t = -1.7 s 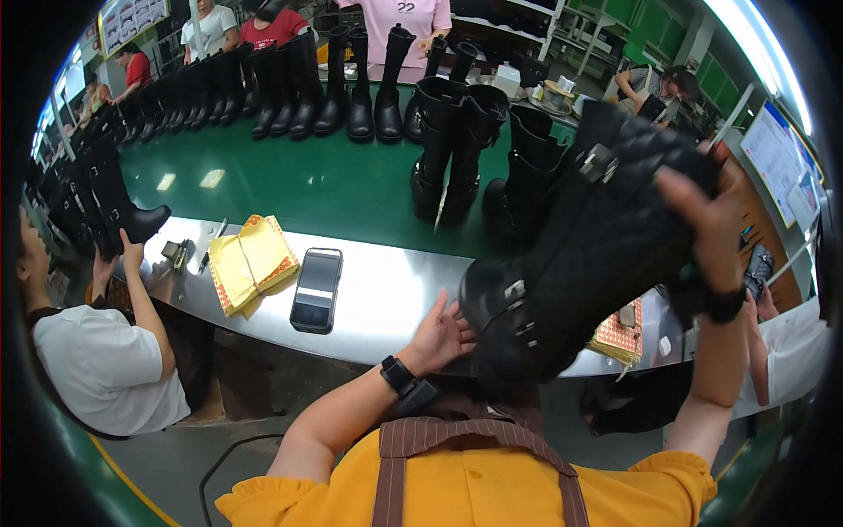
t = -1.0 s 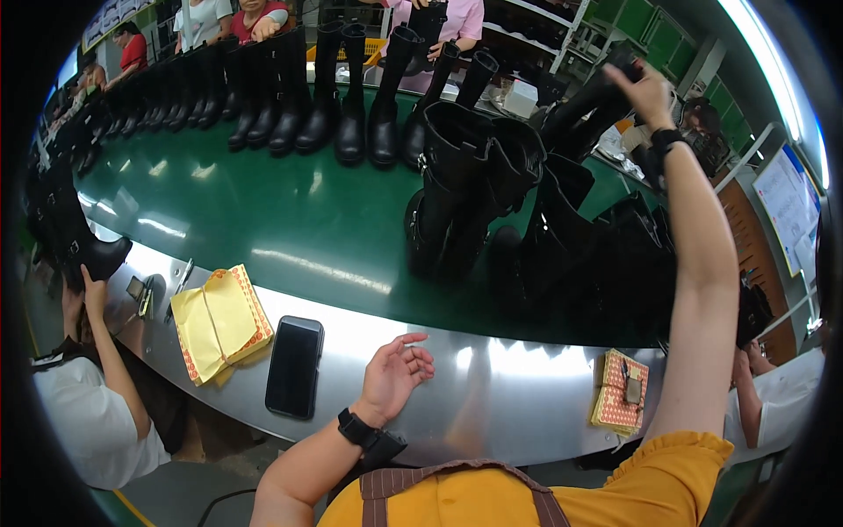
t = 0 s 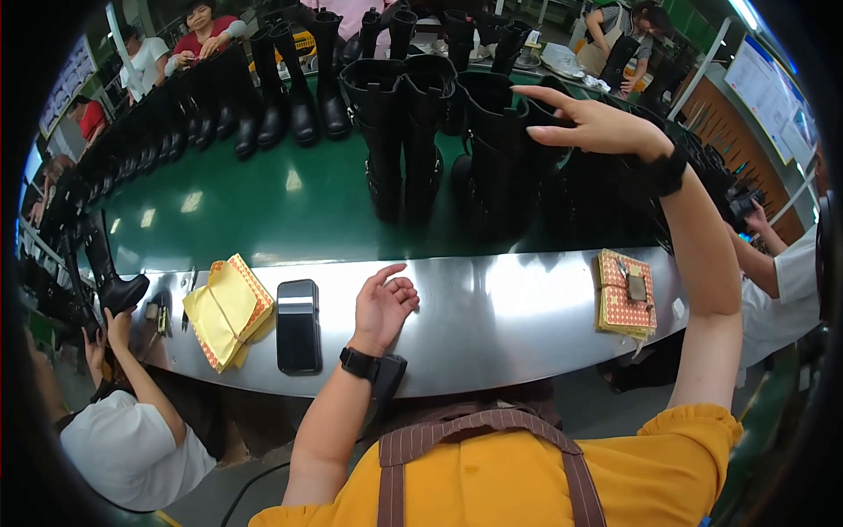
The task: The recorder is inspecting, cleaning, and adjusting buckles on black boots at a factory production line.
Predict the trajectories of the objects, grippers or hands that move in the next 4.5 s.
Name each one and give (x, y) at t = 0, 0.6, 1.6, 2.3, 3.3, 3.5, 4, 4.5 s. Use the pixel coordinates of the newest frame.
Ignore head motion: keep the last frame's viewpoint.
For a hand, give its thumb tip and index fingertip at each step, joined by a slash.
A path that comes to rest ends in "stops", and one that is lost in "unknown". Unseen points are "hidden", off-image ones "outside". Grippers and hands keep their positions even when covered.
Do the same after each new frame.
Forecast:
black quilted buckle boot: (490, 152) (525, 195) (455, 247) (516, 281) (429, 410) stops
black quilted buckle boot: (543, 158) (593, 237) (606, 312) (628, 287) stops
left hand: (381, 273)/(404, 267) (508, 330)/(459, 254) (460, 312)/(409, 270) (486, 338)/(520, 327) (384, 475)/(394, 473) (388, 466)/(395, 471) (393, 471)/(399, 475) (394, 471)/(400, 475)
right hand: (535, 133)/(528, 95) (581, 213)/(605, 152) (569, 367)/(591, 337) (562, 332)/(559, 311) (431, 434)/(424, 426) (438, 428)/(450, 416) (439, 432)/(430, 425) (429, 441)/(428, 429)

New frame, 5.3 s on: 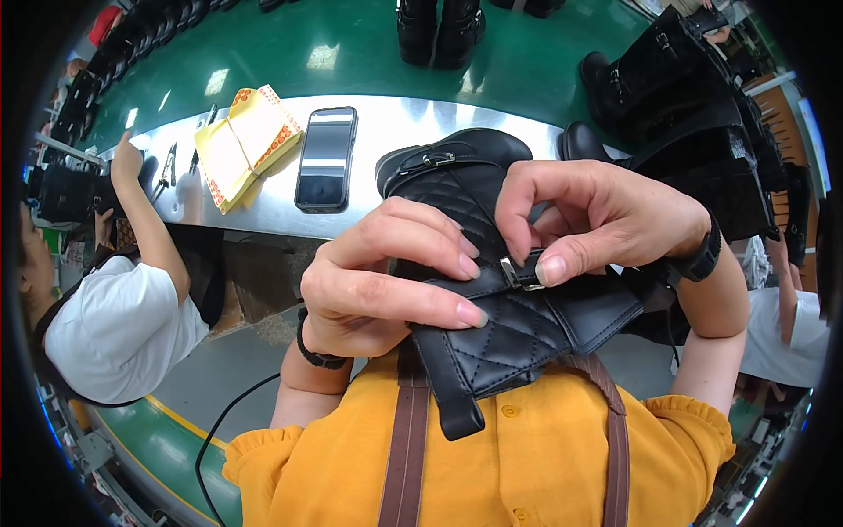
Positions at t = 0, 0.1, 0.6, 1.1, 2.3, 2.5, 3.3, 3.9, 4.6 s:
black quilted buckle boot: (485, 261) (484, 259) (483, 254) (484, 252) (468, 209) (406, 100) (381, 126) (441, 101) (457, 86)
black quilted buckle boot: (685, 178) (685, 178) (685, 178) (685, 178) (685, 178) (685, 178) (685, 178) (685, 178) (653, 166)
left hand: (446, 308)/(469, 316) (447, 307)/(470, 315) (440, 295)/(467, 308) (444, 296)/(470, 308) (433, 198)/(422, 141) (409, 143)/(392, 126) (430, 220)/(416, 197) (457, 204)/(435, 176) (549, 220)/(543, 198)
right hand: (535, 283)/(500, 252) (539, 281)/(502, 246) (545, 297)/(505, 261) (519, 289)/(520, 252) (577, 76)/(540, 70) (716, 141)/(698, 107) (445, 199)/(454, 224) (579, 182)/(551, 208) (584, 225)/(604, 204)

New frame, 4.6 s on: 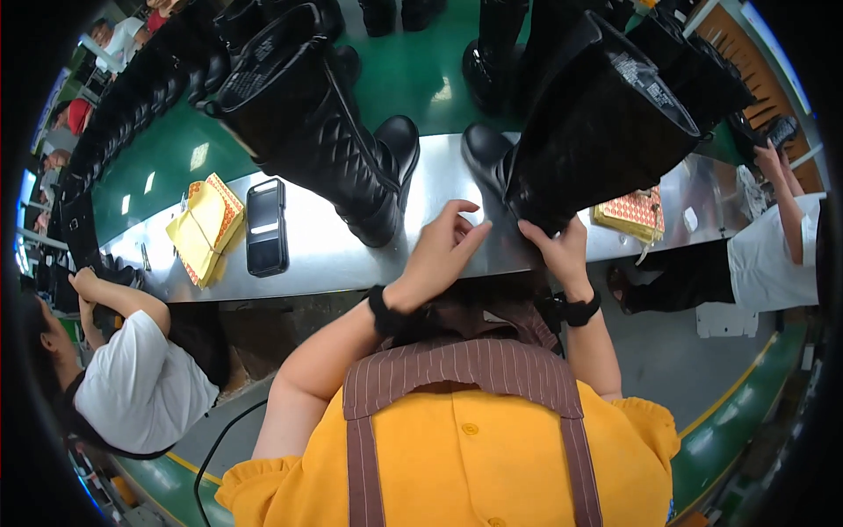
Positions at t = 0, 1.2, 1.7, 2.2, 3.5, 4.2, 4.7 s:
black quilted buckle boot: (323, 145) (323, 145) (323, 145) (323, 150) (433, 289) (417, 116) (412, 101)
black quilted buckle boot: (580, 138) (584, 148) (571, 162) (572, 164) (538, 293) (532, 110) (518, 98)
left hand: (481, 233)/(472, 212) (537, 199)/(536, 229) (441, 252)/(439, 272) (395, 202)/(379, 179) (388, 190)/(415, 183) (368, 198)/(416, 182) (371, 208)/(412, 195)
right hand: (526, 227)/(545, 197) (529, 234)/(534, 212) (521, 249)/(539, 200) (508, 246)/(516, 203) (525, 198)/(498, 179) (571, 208)/(528, 190) (559, 210)/(517, 196)

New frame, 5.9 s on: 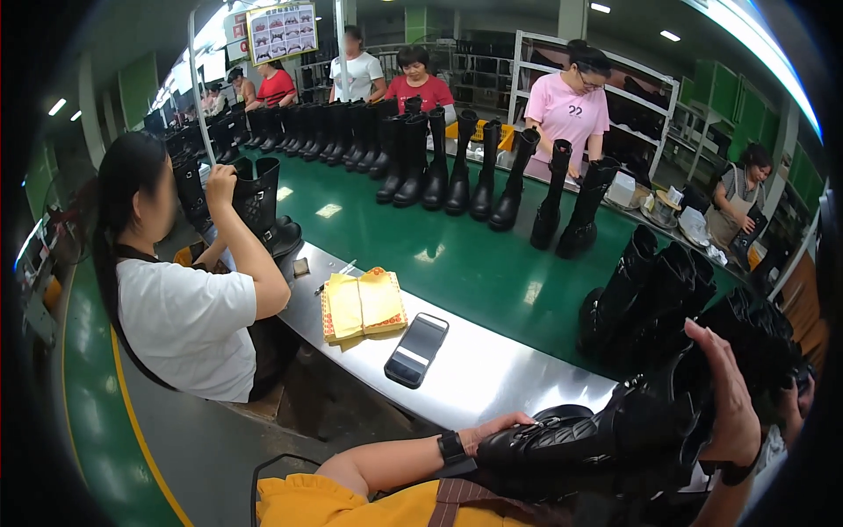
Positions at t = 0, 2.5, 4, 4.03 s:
black quilted buckle boot: (586, 448) (618, 278) (493, 223) (495, 232)
black quilted buckle boot: (632, 422) (650, 299) (516, 230) (519, 233)
left hand: (530, 423)/(546, 434) (610, 361)/(605, 331) (494, 278)/(478, 258) (505, 291)/(493, 270)
right hand: (670, 430)/(712, 321) (615, 460)/(618, 459) (675, 386)/(694, 365) (696, 363)/(719, 335)

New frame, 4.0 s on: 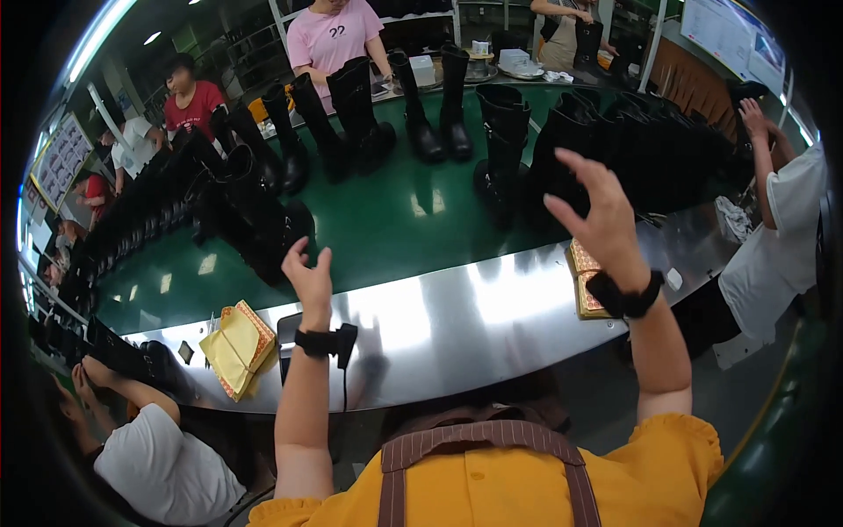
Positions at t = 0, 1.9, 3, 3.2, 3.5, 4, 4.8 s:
black quilted buckle boot: (556, 152) (345, 289) (345, 287) (345, 284) (355, 298) (335, 306) (408, 303)
left hand: (325, 252)/(305, 240) (396, 344)/(367, 317) (414, 349)/(394, 333) (412, 347)/(395, 331) (415, 350)/(407, 330) (431, 362)/(414, 341) (426, 355)/(408, 332)
right hand: (558, 206)/(568, 163) (513, 333)/(505, 313) (407, 255)/(394, 281) (443, 309)/(440, 317) (445, 342)/(458, 330) (438, 336)/(449, 319) (623, 251)/(636, 250)

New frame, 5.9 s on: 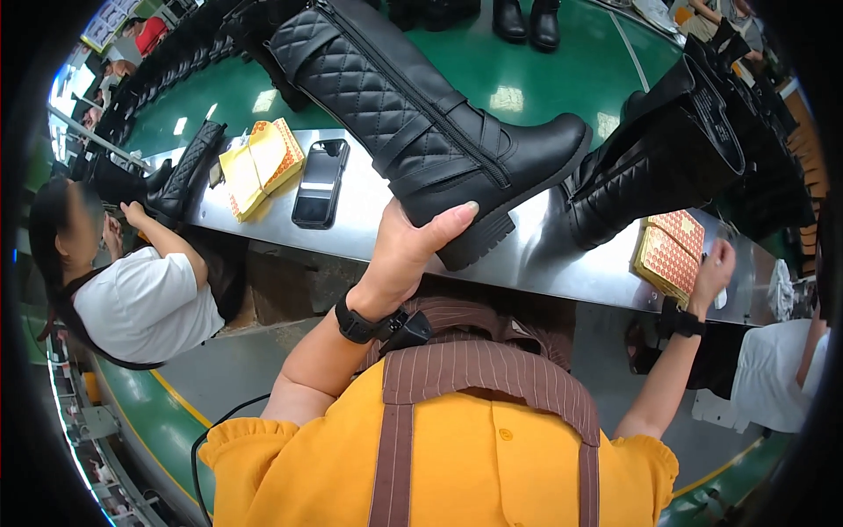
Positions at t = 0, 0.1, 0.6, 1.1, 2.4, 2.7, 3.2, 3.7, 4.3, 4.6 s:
black quilted buckle boot: (421, 125) (418, 127) (419, 139) (412, 117) (416, 160) (395, 155) (395, 211) (403, 217) (436, 192) (337, 154)
metal thread snips: (721, 248) (746, 254) (541, 242) (530, 234) (668, 266) (725, 249) (693, 228) (668, 253) (681, 273) (766, 229)
left hand: (471, 208)/(470, 180) (473, 218)/(470, 185) (488, 268)/(482, 218) (486, 265)/(482, 220) (448, 304)/(444, 233) (442, 292)/(443, 238) (469, 301)/(474, 256) (477, 313)/(487, 277) (468, 318)/(473, 271) (428, 249)/(413, 206)
right hand: (711, 238)/(714, 237) (736, 257)/(738, 250) (541, 252)/(564, 239) (537, 250)/(556, 245) (608, 228)/(629, 243) (714, 232)/(704, 251) (648, 204)/(673, 206) (649, 226)/(667, 238) (640, 246)/(675, 259) (751, 243)/(755, 253)

